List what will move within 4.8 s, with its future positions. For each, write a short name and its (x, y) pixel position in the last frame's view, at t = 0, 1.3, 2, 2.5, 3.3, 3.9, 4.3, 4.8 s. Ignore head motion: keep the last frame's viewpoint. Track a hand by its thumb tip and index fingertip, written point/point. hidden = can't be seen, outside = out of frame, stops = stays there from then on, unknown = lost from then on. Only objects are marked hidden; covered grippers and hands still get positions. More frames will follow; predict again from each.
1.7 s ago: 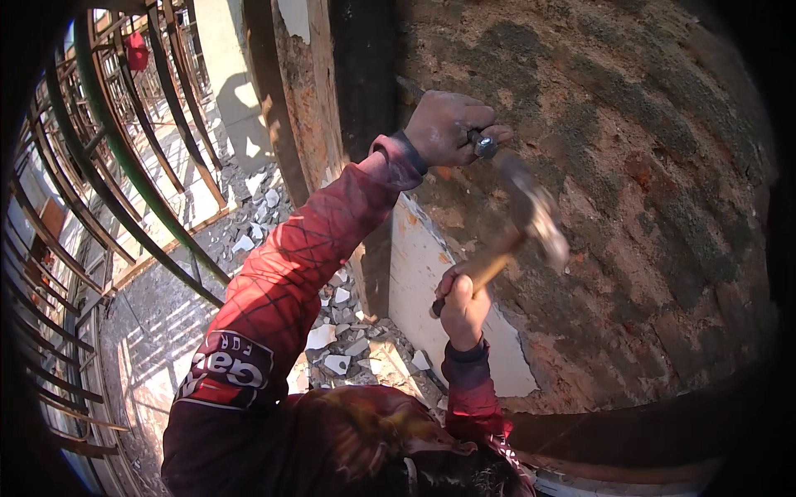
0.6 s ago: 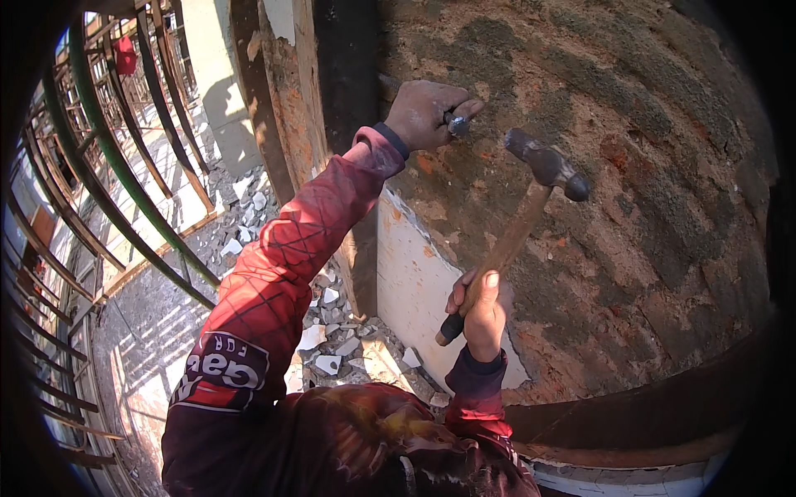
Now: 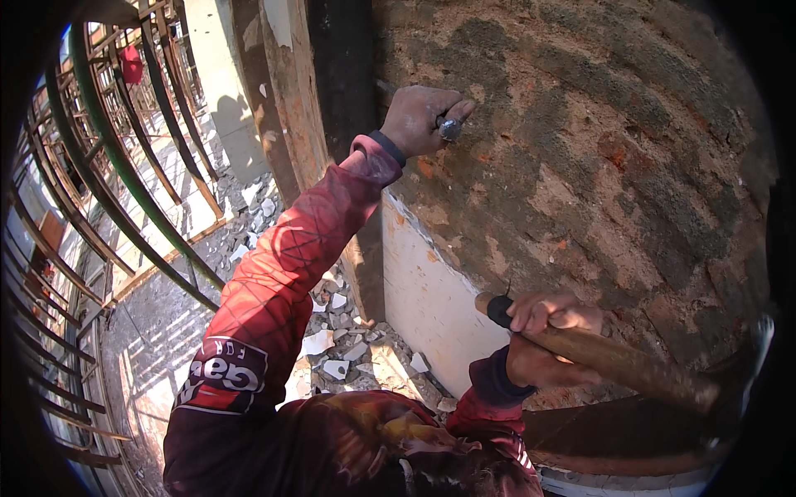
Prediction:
ball-peen hammer with wooden handle: (641, 370) (489, 220) (598, 386) (563, 365) (541, 276) (514, 265) (518, 260) (444, 194)
right hand: (583, 387)/(557, 325) (475, 264)/(452, 282) (567, 392)/(558, 314) (522, 351)/(501, 282) (500, 284)/(464, 266) (474, 260)/(442, 257) (473, 242)/(440, 247) (440, 222)/(420, 245)

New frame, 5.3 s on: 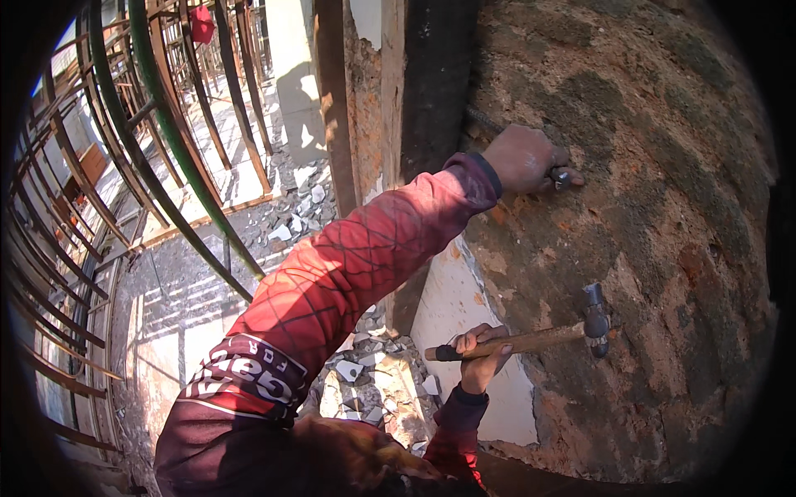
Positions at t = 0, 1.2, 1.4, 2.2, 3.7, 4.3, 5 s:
ball-peen hammer with wooden handle: (537, 340) (178, 252) (189, 267) (182, 268) (196, 278) stops
steel chisel: (520, 149) hidden hidden (182, 240) (192, 258) (192, 257) (203, 251)
left hand: (569, 180)/(548, 167) (180, 262)/(188, 248) (194, 266)/(198, 253) (191, 267)/(189, 258) (204, 271)/(204, 261) stops
right hand: (511, 347)/(485, 339) (359, 101)/(375, 78) (438, 12)/outside (473, 29)/(500, 6) outside (468, 86)/(490, 77) (485, 98)/(494, 98)

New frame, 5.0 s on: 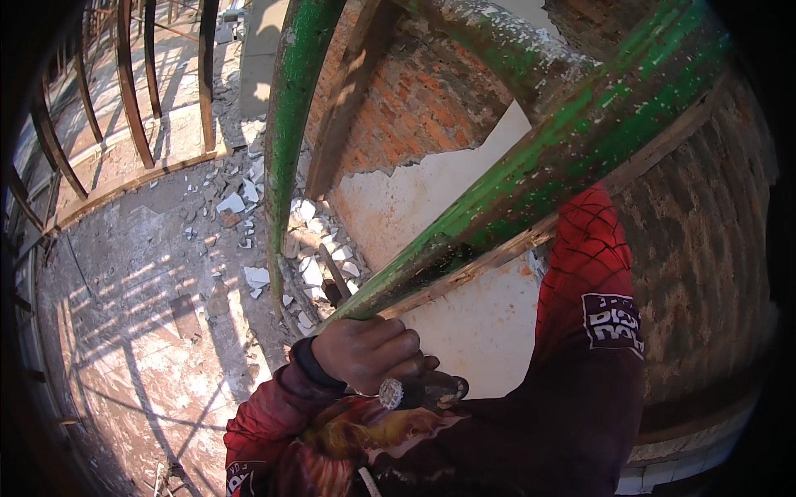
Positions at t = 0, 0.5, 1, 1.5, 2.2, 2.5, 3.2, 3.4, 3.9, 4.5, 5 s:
ball-peen hammer with wooden handle: (408, 383) (423, 380) (423, 380) (429, 382) (414, 340) (483, 323) (548, 357) (558, 358) (533, 351) (612, 373) (632, 374)
steel chisel: (363, 335) (364, 342) (366, 344) (377, 339) (378, 349) (497, 332) (598, 325) (602, 310) (597, 274) (593, 257) (590, 255)
long white plaster fragment: hidden (547, 189) (542, 189) (510, 163) hidden hidden hidden hidden hidden hidden hidden
left hand: (412, 364)/(421, 355) (421, 355)/(417, 345) (424, 355)/(430, 344) (427, 353)/(421, 344) (427, 342)/(429, 331) (521, 338)/(522, 328) (599, 344)/(593, 338) (599, 351)/(600, 336) (591, 302)/(592, 291) (595, 269)/(590, 261) (599, 260)/(590, 256)
right hand: (558, 141)/(560, 140) (563, 152)/(566, 149) (563, 155)/(566, 149) (526, 134)/(529, 128) (409, 397)/(410, 399) (437, 386)/(450, 349) (533, 366)/(535, 361) (538, 361)/(542, 356) (532, 359)/(531, 353) (603, 380)/(610, 355) (624, 387)/(631, 359)

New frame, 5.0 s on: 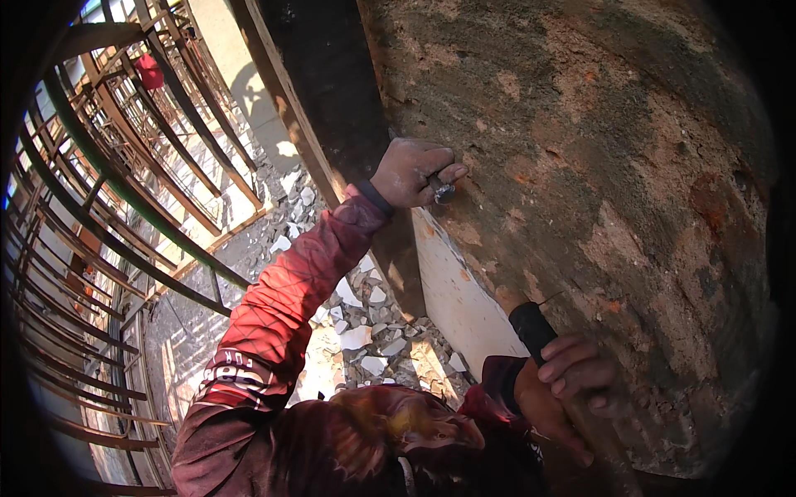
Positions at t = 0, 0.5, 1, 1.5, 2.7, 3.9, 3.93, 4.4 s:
ball-peen hammer with wooden handle: (591, 422) (542, 324) (518, 353) (476, 375) (538, 467) (535, 417) (515, 344) (519, 383)
steel chisel: (423, 169) (440, 177) (480, 159) (508, 177) (477, 176) (440, 161) (441, 161) (432, 160)
left hand: (465, 169)/(435, 169) (476, 177)/(455, 176) (491, 184)/(490, 172) (510, 196)/(518, 195) (475, 183)/(476, 176) (462, 181)/(456, 170) (463, 180)/(457, 169) (456, 183)/(442, 171)
right hand: (565, 452)/(586, 383) (500, 341)/(490, 323) (509, 363)/(495, 360) (451, 397)/(443, 399) (500, 416)/(518, 392) (497, 336)/(503, 338) (479, 323)/(485, 323) (475, 307)/(476, 314)

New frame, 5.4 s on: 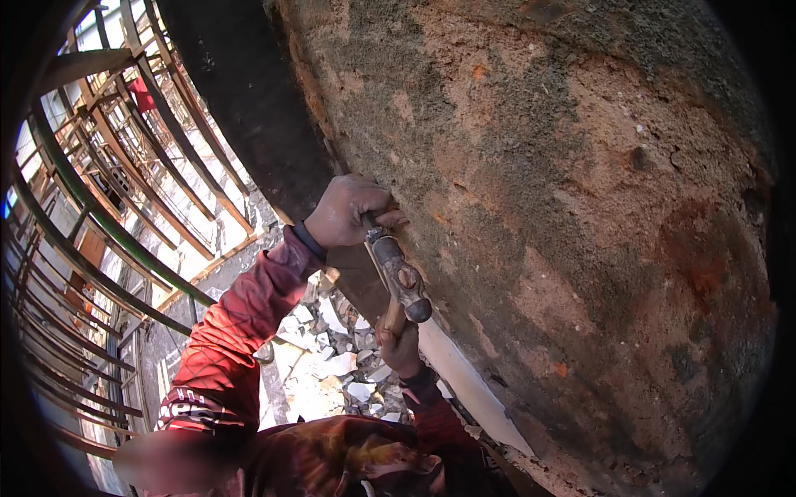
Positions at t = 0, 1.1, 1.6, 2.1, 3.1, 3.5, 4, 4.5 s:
ball-peen hammer with wooden handle: (397, 304) (483, 400) (481, 434) (458, 425) (424, 334) (417, 361) (440, 289) (379, 262)
left hand: (401, 221)/(367, 214) (399, 218)/(361, 209) (400, 218)/(362, 209) (398, 221)/(367, 213) (379, 220)/(362, 181) (390, 226)/(367, 172) (392, 228)/(380, 175) (393, 225)/(379, 172)
right hand: (393, 344)/(389, 339) (433, 406)/(415, 360) (439, 424)/(419, 367) (416, 405)/(400, 355) (404, 359)/(420, 345) (404, 353)/(428, 346) (421, 315)/(457, 329) (338, 305)/(420, 279)

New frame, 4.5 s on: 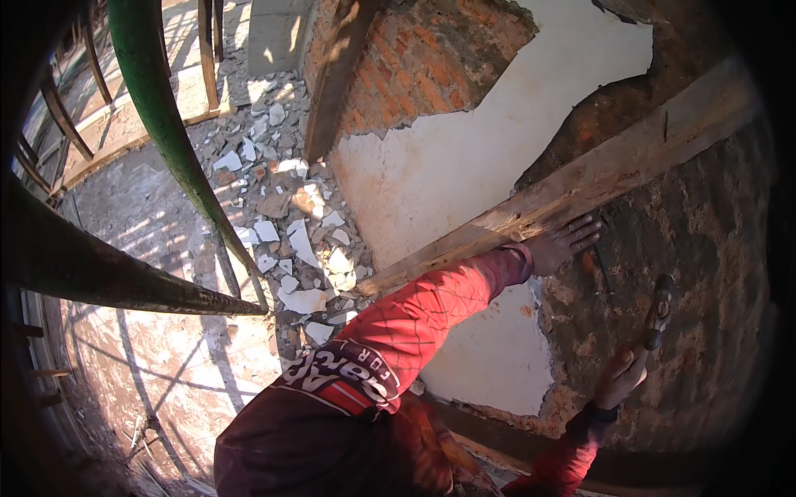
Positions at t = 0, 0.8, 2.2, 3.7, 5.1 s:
ball-peen hammer with wooden handle: (649, 335) (586, 378) (520, 401) (488, 364) (614, 417)
steel chisel: (598, 261) (598, 261) (604, 264) (620, 274) (642, 250)
left hand: (563, 258)/(598, 234) (574, 263)/(602, 240) (600, 279)/(607, 272) (609, 271)/(606, 275) (636, 239)/(627, 236)
right hand: (632, 349)/(633, 335) (579, 384)/(575, 390) (509, 413)/(498, 423) (480, 378)/(477, 387) (596, 416)/(614, 392)

